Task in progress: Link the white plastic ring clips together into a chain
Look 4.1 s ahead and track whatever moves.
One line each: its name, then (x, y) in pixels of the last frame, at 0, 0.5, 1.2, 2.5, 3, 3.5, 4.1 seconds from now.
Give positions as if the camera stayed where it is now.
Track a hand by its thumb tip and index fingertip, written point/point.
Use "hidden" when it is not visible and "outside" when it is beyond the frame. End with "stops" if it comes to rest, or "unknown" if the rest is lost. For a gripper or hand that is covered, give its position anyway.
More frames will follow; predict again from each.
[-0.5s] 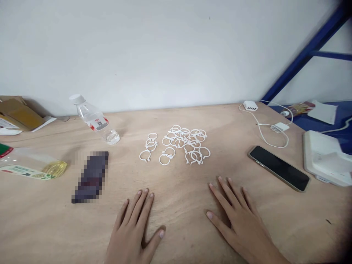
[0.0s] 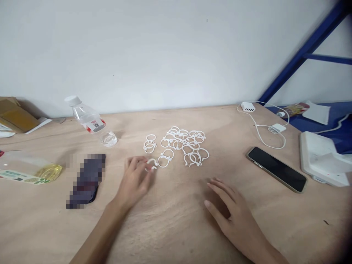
white plastic ring clip: (151, 164) (163, 176) (158, 182) (158, 183) (163, 185) stops
white plastic ring clip: (163, 161) (163, 161) (163, 161) (163, 161) (163, 161) (163, 164) (165, 172)
left hand: (151, 169)/(152, 168) (166, 178)/(165, 174) (165, 177)/(157, 187) (165, 179)/(163, 187) (166, 186)/(162, 186) (158, 167)/(159, 175) (160, 168)/(157, 181)
right hand: (208, 200)/(206, 184) (169, 171)/(166, 170) (171, 168)/(166, 175) (168, 171)/(168, 184) (168, 171)/(164, 170) (172, 170)/(164, 172) (172, 165)/(167, 167)

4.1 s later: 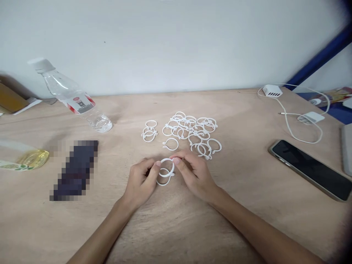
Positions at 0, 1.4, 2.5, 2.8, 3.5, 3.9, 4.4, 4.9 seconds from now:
white plastic ring clip: (166, 167) (161, 175) (157, 175) (155, 174) stops
white plastic ring clip: (172, 144) (172, 144) (175, 152) (172, 154) (166, 161) (166, 165) (167, 165) (168, 168)
left hand: (160, 162)/(155, 177) (169, 174)/(163, 182) (163, 172)/(158, 179) (163, 169)/(160, 177) (167, 167)/(167, 161) (170, 170)/(170, 167) (171, 171)/(170, 165) (172, 176)/(172, 160)
right hand: (175, 159)/(169, 161) (169, 166)/(168, 177) (177, 159)/(176, 163) (173, 161)/(172, 165) (170, 167)/(166, 177) (173, 155)/(166, 157) (187, 149)/(181, 150) (194, 143)/(193, 145)

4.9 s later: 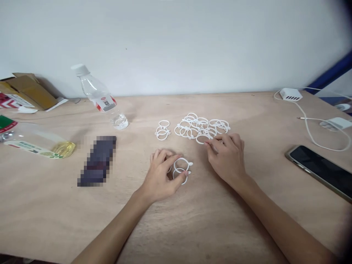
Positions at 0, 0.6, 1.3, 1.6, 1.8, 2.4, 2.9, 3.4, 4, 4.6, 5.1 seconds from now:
white plastic ring clip: (203, 139) (176, 158) (181, 156) (179, 167) (178, 168) (178, 166) (177, 169) (180, 170) hidden hidden hidden
white plastic ring clip: (215, 149) (215, 149) (215, 149) (215, 149) (215, 149) (215, 149) (215, 149) (214, 148) (179, 170) stops
left hand: (185, 172)/(185, 157) (171, 158)/(176, 162) (176, 160)/(178, 164) (177, 161)/(177, 166) (188, 172)/(175, 176) (182, 168)/(179, 175) (183, 168)/(174, 177) (183, 173)/(184, 166) (188, 177)/(184, 161) (182, 171)/(187, 174) (186, 172)/(184, 174)
right hand: (207, 143)/(206, 145) (183, 167)/(181, 172) (191, 153)/(185, 156) (182, 161)/(176, 158) (185, 158)/(179, 157) (184, 158)/(182, 167) (182, 159)/(182, 168) (209, 154)/(222, 161) (186, 177)/(186, 173) (191, 165)/(188, 169) (187, 164)/(185, 168)

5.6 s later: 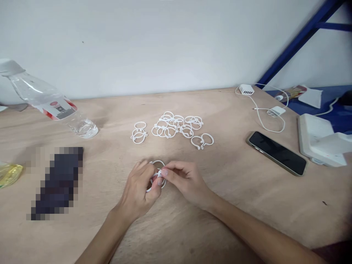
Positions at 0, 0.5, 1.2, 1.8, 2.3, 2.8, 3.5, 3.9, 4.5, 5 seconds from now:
white plastic ring clip: (197, 142) (197, 142) (189, 140) (160, 176) (162, 176) (161, 183) (160, 182) (161, 177) hidden hidden
white plastic ring clip: (207, 139) (207, 139) (207, 139) (207, 139) (207, 139) (207, 139) (207, 139) (194, 144) (167, 161) (162, 172)
left hand: (161, 176)/(154, 185) (161, 175)/(156, 185) (164, 175)/(164, 164) (167, 183)/(163, 164) (169, 181)/(162, 176) (168, 184)/(163, 187) (165, 183)/(162, 187) (162, 177)/(162, 178) (165, 176)/(160, 162) (161, 173)/(163, 174)
right hand: (161, 170)/(159, 178) (165, 167)/(163, 176) (194, 144)/(200, 152) (169, 180)/(169, 176) (169, 178)/(168, 173) (167, 178)/(167, 176) (164, 171)/(167, 179) (189, 148)/(194, 142) (178, 165)/(170, 158) (170, 174)/(165, 166)

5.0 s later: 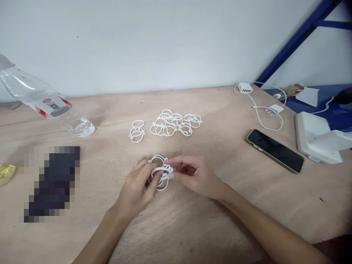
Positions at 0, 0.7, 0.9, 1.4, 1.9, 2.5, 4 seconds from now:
white plastic ring clip: (162, 171) (160, 179) (156, 178) (155, 181) (152, 175) hidden hidden
white plastic ring clip: (137, 137) (137, 137) (137, 137) (137, 137) (137, 137) (156, 163) (157, 167)
left hand: (160, 171)/(162, 172) (164, 180)/(162, 181) (161, 180)/(155, 185) (162, 178)/(154, 187) (157, 173)/(158, 174) (155, 175)/(146, 154) (155, 168)/(151, 172)
right hand: (169, 173)/(164, 164) (163, 178)/(160, 172) (163, 180)/(161, 171) (163, 172)/(167, 178) (146, 135)/(142, 126) (160, 161)/(158, 158) (140, 139)/(138, 136)

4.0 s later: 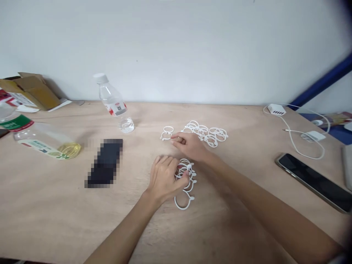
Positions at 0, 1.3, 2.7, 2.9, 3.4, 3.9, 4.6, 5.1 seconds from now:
white plastic ring clip: (166, 136) (183, 169) (175, 171) (175, 171) (182, 170) hidden hidden hidden
white plastic ring clip: (168, 129) (168, 129) (168, 129) (168, 129) (168, 129) (176, 161) (176, 167) (176, 166)
left hand: (184, 169)/(180, 172) (182, 161)/(179, 167) (184, 167)/(177, 177) (184, 168)/(177, 177) (182, 176)/(184, 166) (181, 163)/(177, 156) (182, 164)/(174, 174) (181, 166)/(176, 169)
right hand: (173, 142)/(170, 139) (192, 165)/(190, 167) (189, 165)/(182, 166) (189, 165)/(184, 169) (171, 140)/(174, 140) (187, 161)/(183, 163) (189, 159)/(187, 172) (189, 150)/(187, 153)

